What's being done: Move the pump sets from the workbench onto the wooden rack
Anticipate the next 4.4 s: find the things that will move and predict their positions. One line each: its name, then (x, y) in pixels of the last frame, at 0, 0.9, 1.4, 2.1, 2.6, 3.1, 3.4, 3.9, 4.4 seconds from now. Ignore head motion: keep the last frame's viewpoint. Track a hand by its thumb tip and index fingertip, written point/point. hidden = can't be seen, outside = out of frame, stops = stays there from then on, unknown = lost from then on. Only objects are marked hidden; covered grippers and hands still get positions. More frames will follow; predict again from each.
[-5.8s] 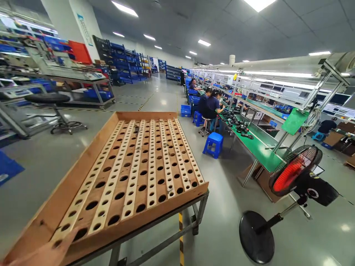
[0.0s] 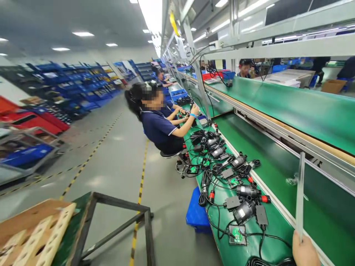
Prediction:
black pump set with cable and adapter: (244, 209) (244, 209) (244, 209) (244, 209) (244, 209) (244, 209) (244, 209) (221, 176) (196, 155)

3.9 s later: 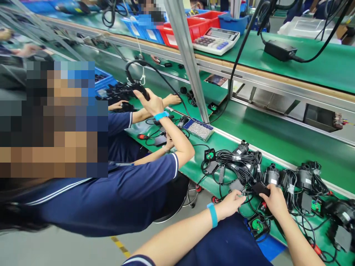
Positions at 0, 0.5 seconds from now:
black pump set with cable and adapter: (266, 185) (237, 182)
left hand: (247, 196)/(243, 196) (235, 189)/(232, 185)
right hand: (262, 193)/(267, 188) (229, 202)/(230, 186)

